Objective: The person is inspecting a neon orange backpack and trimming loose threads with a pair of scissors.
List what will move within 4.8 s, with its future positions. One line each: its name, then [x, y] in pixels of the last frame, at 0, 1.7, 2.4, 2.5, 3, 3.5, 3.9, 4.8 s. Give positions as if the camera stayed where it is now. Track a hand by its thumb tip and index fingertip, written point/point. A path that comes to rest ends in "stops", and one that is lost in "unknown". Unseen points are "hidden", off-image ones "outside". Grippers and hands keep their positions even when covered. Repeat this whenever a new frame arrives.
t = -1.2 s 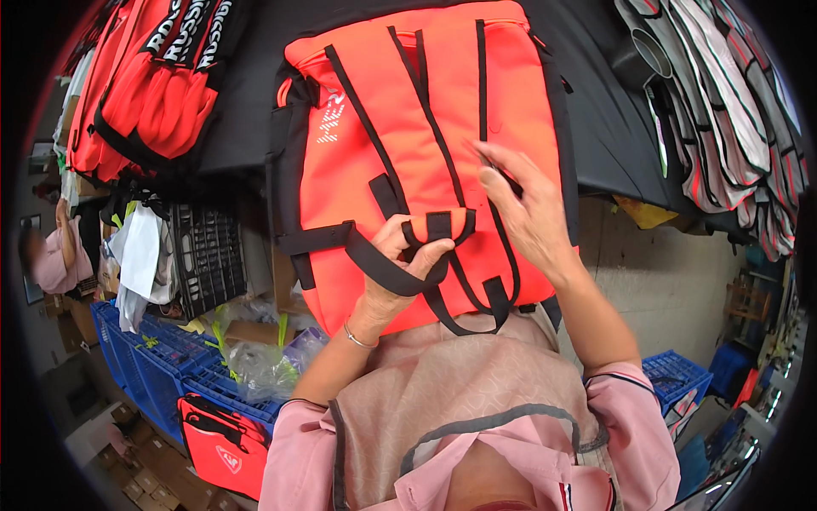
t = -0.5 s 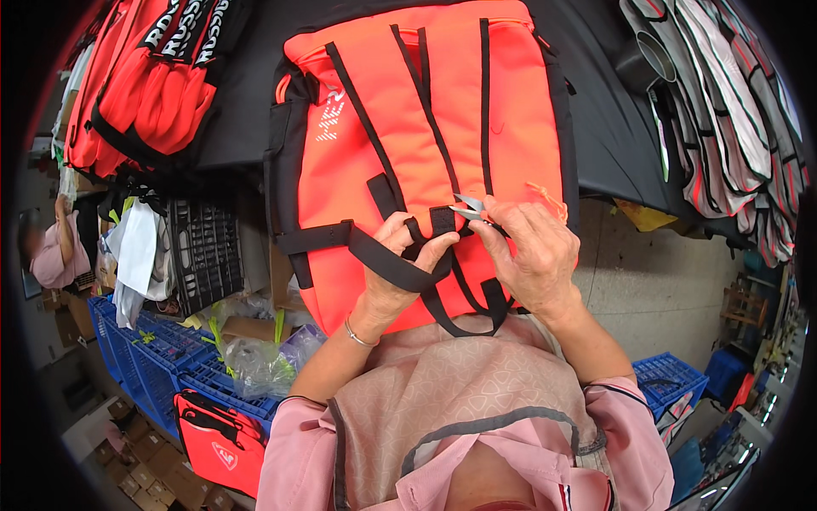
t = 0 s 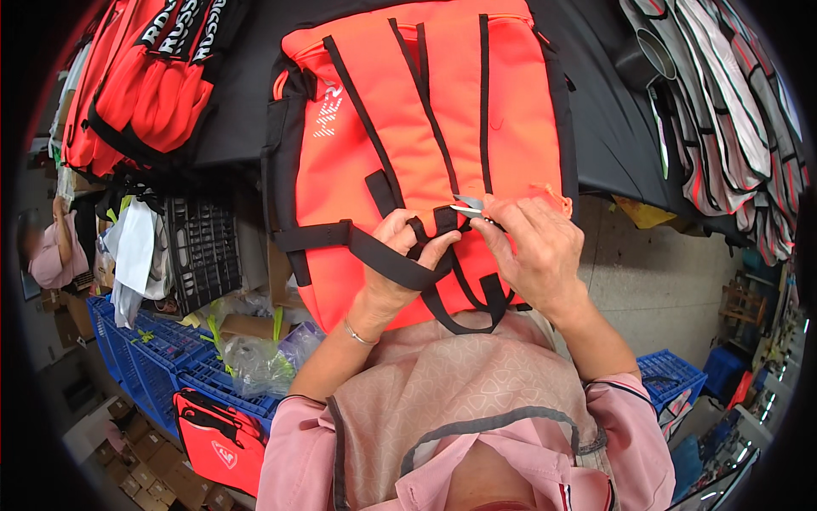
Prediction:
thread snips with orange cord: [480, 212] [511, 187] [484, 220] [488, 216] [521, 188] [591, 154] [545, 88] [570, 270]
left hand: [453, 238]/[449, 222] [456, 240]/[449, 221] [454, 238]/[450, 219] [453, 237]/[450, 220] [410, 325]/[402, 298] [254, 301]/[248, 291] [491, 150]/[497, 93] [369, 202]/[379, 174]
right hand: [481, 224]/[491, 205] [518, 182]/[497, 175] [475, 226]/[489, 215] [476, 225]/[488, 215] [496, 199]/[508, 169] [568, 138]/[564, 143] [526, 75]/[520, 83] [552, 271]/[542, 264]

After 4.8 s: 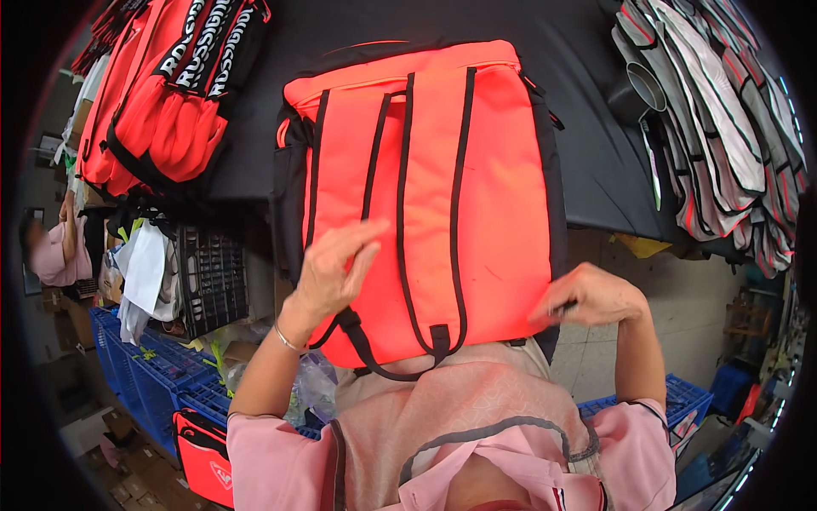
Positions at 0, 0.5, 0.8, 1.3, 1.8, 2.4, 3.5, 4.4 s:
neon orange backpack: [421, 204] [419, 203] [419, 200] [418, 196] [417, 194] [417, 200] [371, 188] [373, 212]
thread snips with orange cord: [562, 307] [495, 252] [583, 169] [593, 129] stops
green and white toothbrush: [652, 169] [652, 169] [652, 169] [652, 153] [686, 125] [665, 96] [645, 94] [427, 99]
left hand: [373, 246]/[382, 220] [389, 259]/[393, 211] [379, 342]/[386, 308] [382, 331]/[383, 302] [382, 328]/[382, 301] [313, 331]/[270, 304] [266, 215]/[234, 177] [425, 178]/[420, 140]
right hand: [546, 307]/[536, 301] [507, 247]/[488, 226] [570, 187]/[565, 173] [644, 169]/[653, 166] [687, 150]/[691, 149] [671, 109]/[674, 114] [655, 127]/[648, 123] [462, 108]/[473, 106]

